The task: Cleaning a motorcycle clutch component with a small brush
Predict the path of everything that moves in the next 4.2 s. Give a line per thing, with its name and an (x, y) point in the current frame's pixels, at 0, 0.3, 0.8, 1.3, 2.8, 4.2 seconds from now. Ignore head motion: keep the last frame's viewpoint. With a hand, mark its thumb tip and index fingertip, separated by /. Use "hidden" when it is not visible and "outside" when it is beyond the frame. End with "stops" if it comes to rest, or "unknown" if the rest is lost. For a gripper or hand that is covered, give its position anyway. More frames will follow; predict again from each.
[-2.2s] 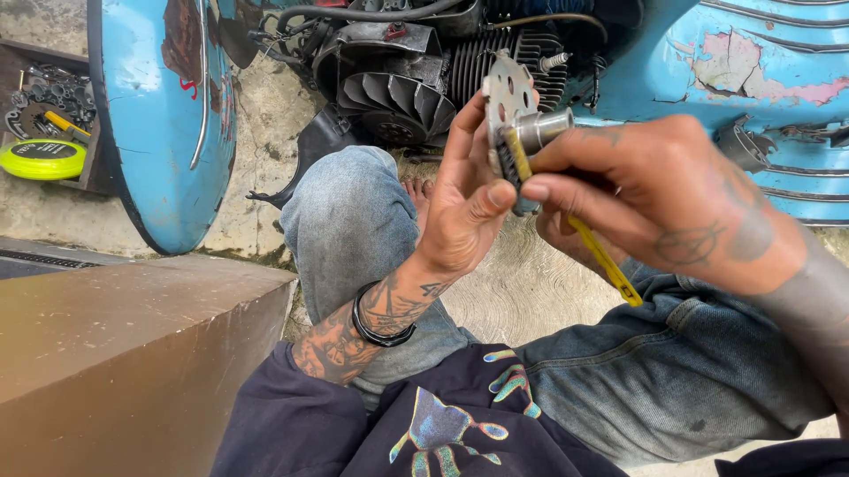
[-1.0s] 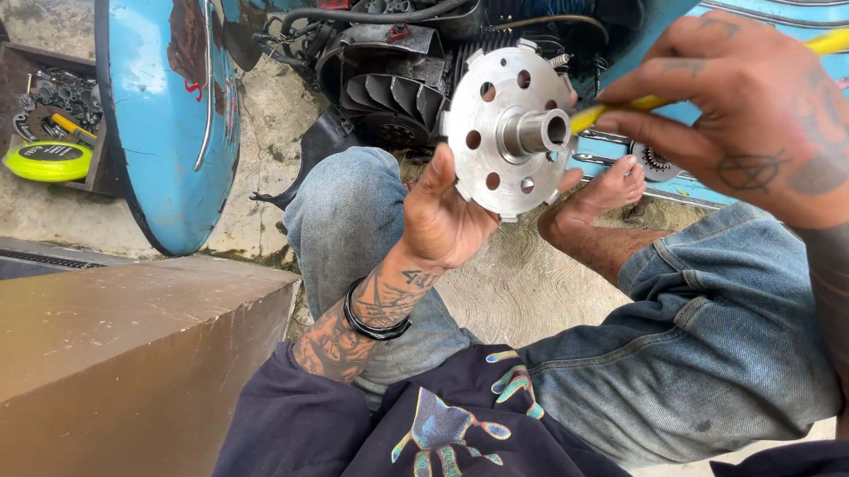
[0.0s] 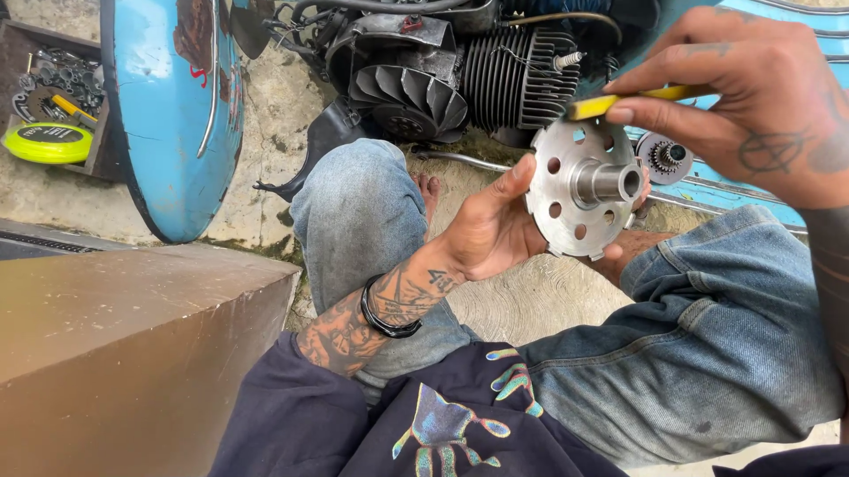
silver perforated clutch plate: (584, 184) (589, 217) (552, 150) (520, 131) (563, 181) (568, 242)
small yellow brush: (677, 93) (666, 127) (651, 124) (631, 255) (691, 102) (659, 140)
left hand: (528, 166)/(606, 155) (537, 159)/(616, 194) (506, 146)/(565, 121) (527, 176)/(488, 80) (505, 164)/(584, 152) (551, 172)/(603, 220)
right hand: (610, 116)/(609, 89) (600, 171)/(583, 141) (608, 139)/(611, 134) (570, 218)/(588, 215) (610, 122)/(612, 98) (587, 208)/(561, 185)

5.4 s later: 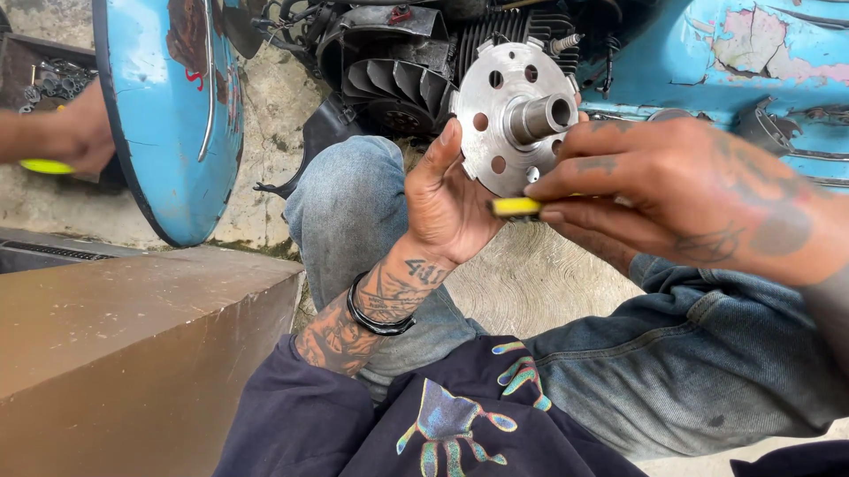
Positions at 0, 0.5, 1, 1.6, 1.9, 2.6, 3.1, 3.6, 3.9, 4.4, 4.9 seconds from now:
silver perforated clutch plate: (515, 119) (508, 113) (518, 119) (520, 122) (525, 131) (552, 159) (563, 172) (577, 194) (570, 205) (576, 199) (570, 230)
small yellow brush: (610, 203) (689, 98) (692, 103) (690, 80) (681, 74) (663, 77) (647, 77) (643, 95) (636, 118) (646, 117) (631, 145)
left hand: (453, 127)/(495, 112) (433, 115)/(507, 89) (441, 118)/(515, 99) (444, 117)/(513, 102) (450, 120)/(522, 104) (481, 133)/(556, 130) (503, 141)/(593, 141) (527, 160)/(593, 172) (522, 151)/(581, 176) (530, 146)/(593, 162) (535, 148)/(598, 178)
right hand: (556, 221)/(531, 198) (598, 164)/(574, 140) (597, 173)/(577, 146) (621, 119)/(617, 98) (620, 106)/(617, 87) (628, 87)/(631, 63) (598, 86)/(604, 62) (609, 103)/(606, 67) (569, 156)/(559, 133) (580, 164)/(576, 137) (564, 207)/(544, 187)

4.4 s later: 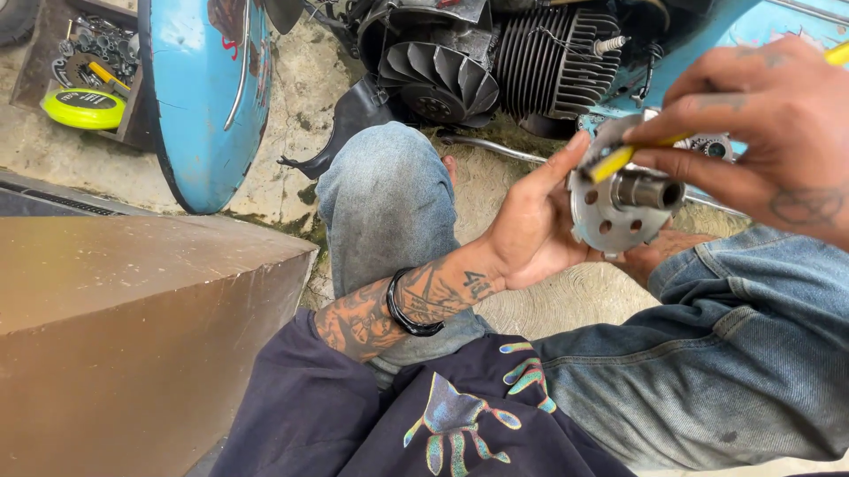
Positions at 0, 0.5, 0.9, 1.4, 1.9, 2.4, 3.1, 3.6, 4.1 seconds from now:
silver perforated clutch plate: (621, 192) (610, 224) (610, 228) (588, 128) (581, 94) (604, 124) (645, 223) (634, 171) (590, 124)
small yellow brush: (710, 113) (690, 139) (691, 142) (712, 156) (738, 104) (733, 75) (730, 110) (723, 101) (687, 157)
left hand: (580, 134)/(643, 156) (585, 137)/(646, 173) (592, 146)/(641, 183) (546, 110)/(602, 105) (513, 83)/(586, 58) (575, 132)/(594, 109) (652, 208)/(663, 180) (630, 158)/(657, 136) (570, 91)/(601, 85)
right hand: (632, 155)/(631, 128) (610, 197)/(591, 176) (613, 198)/(596, 177) (589, 182)/(616, 166) (671, 120)/(673, 101) (685, 70)/(724, 64) (628, 160)/(635, 143) (666, 112)/(673, 94) (651, 142)/(690, 142)

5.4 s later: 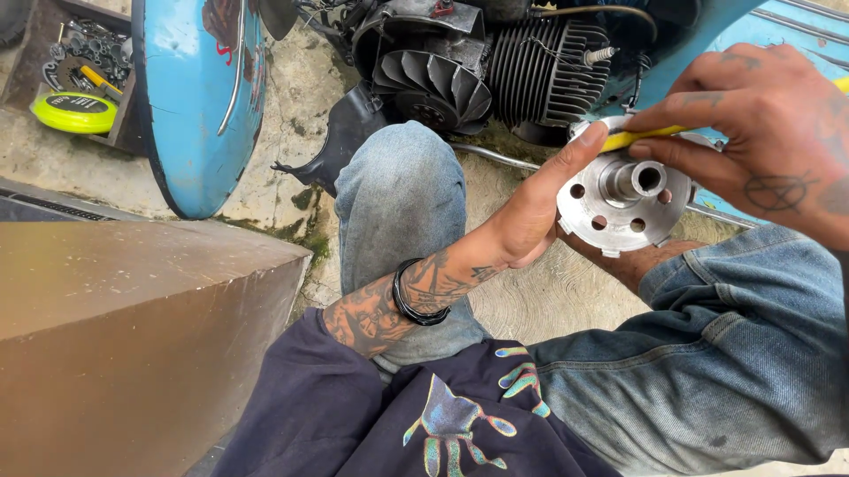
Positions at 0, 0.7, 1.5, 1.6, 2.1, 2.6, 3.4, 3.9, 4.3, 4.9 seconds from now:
silver perforated clutch plate: (624, 187) (623, 218) (624, 220) (624, 209) (593, 143) (566, 117) (564, 130) (609, 175) (617, 207) (616, 230)
small yellow brush: (716, 115) (699, 137) (708, 151) (709, 147) (692, 144) (620, 204) (686, 164) (694, 142) (700, 146) (710, 147)
left hand: (601, 130)/(655, 130) (605, 126)/(670, 154) (628, 155)/(677, 166) (630, 158)/(669, 164) (581, 116)/(603, 106) (556, 109)/(567, 82) (532, 106)/(563, 91) (595, 132)/(635, 121) (611, 136)/(663, 166) (629, 156)/(677, 166)
right hand: (634, 141)/(627, 123) (632, 182)/(611, 158) (642, 185)/(631, 162) (644, 174)/(636, 151) (644, 142)/(662, 128) (585, 218)/(619, 200) (639, 168)/(634, 151) (642, 148)/(636, 131) (649, 170)/(630, 148) (636, 194)/(623, 175)

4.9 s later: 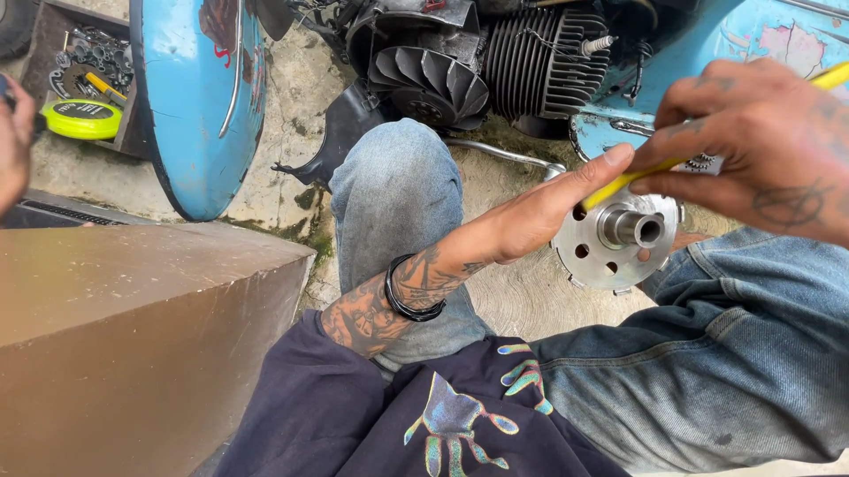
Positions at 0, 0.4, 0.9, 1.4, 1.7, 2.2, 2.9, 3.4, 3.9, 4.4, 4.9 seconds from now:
silver perforated clutch plate: (613, 227) (612, 223) (608, 231) (609, 235) (611, 238) (609, 228) (603, 174) (572, 138) (557, 127) (567, 139) (600, 174)
small yellow brush: (710, 139) (713, 136) (699, 148) (712, 147) (714, 155) (727, 141) (699, 151) (703, 223) (650, 201) (702, 135) (701, 148)
left hand: (622, 151)/(676, 159) (618, 146)/(673, 178) (601, 131)/(663, 189) (588, 133)/(598, 133) (587, 139)/(597, 133) (578, 128)/(592, 130) (588, 131)/(635, 137) (557, 115)/(578, 95) (518, 115)/(541, 84) (541, 125)/(567, 101) (580, 139)/(618, 128)
right hand: (634, 189)/(620, 170) (637, 188)/(616, 172) (627, 200)/(603, 183) (626, 201)/(608, 184) (629, 199)/(603, 189) (638, 184)/(619, 163) (641, 164)/(640, 145) (628, 200)/(654, 181) (596, 212)/(596, 187) (641, 143)/(649, 119) (638, 165)/(637, 138)

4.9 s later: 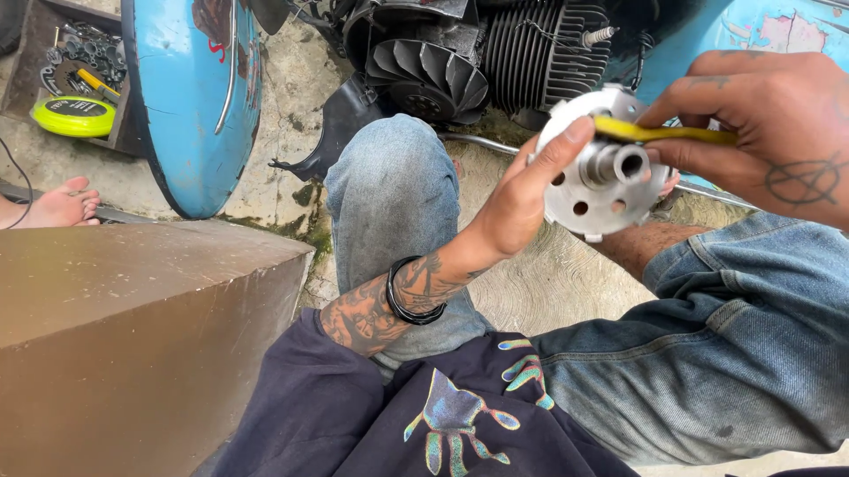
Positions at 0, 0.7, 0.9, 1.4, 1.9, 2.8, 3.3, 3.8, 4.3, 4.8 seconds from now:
silver perforated clutch plate: (601, 163) (542, 116) (538, 111) (529, 108) (549, 125) (604, 180) (602, 200) (600, 204) (546, 117) (544, 122)
small yellow brush: (703, 135) (616, 218) (586, 215) (636, 173) (661, 126) (691, 88) (688, 111) (689, 112) (660, 165) (618, 220)
left hand: (581, 127)/(618, 116) (509, 103)/(526, 73) (504, 107)/(526, 75) (473, 97)/(516, 61) (505, 105)/(542, 78) (548, 129)/(621, 144) (539, 126)/(618, 166) (547, 121)/(625, 158) (486, 95)/(541, 68) (457, 128)/(508, 84)
right hand: (639, 153)/(637, 126) (572, 212)/(586, 197) (581, 190)/(574, 193) (593, 172)/(582, 147) (614, 140)/(629, 122) (633, 105)/(642, 94) (606, 161)/(607, 148) (607, 159)/(615, 142) (611, 170)/(645, 145) (582, 203)/(604, 201)

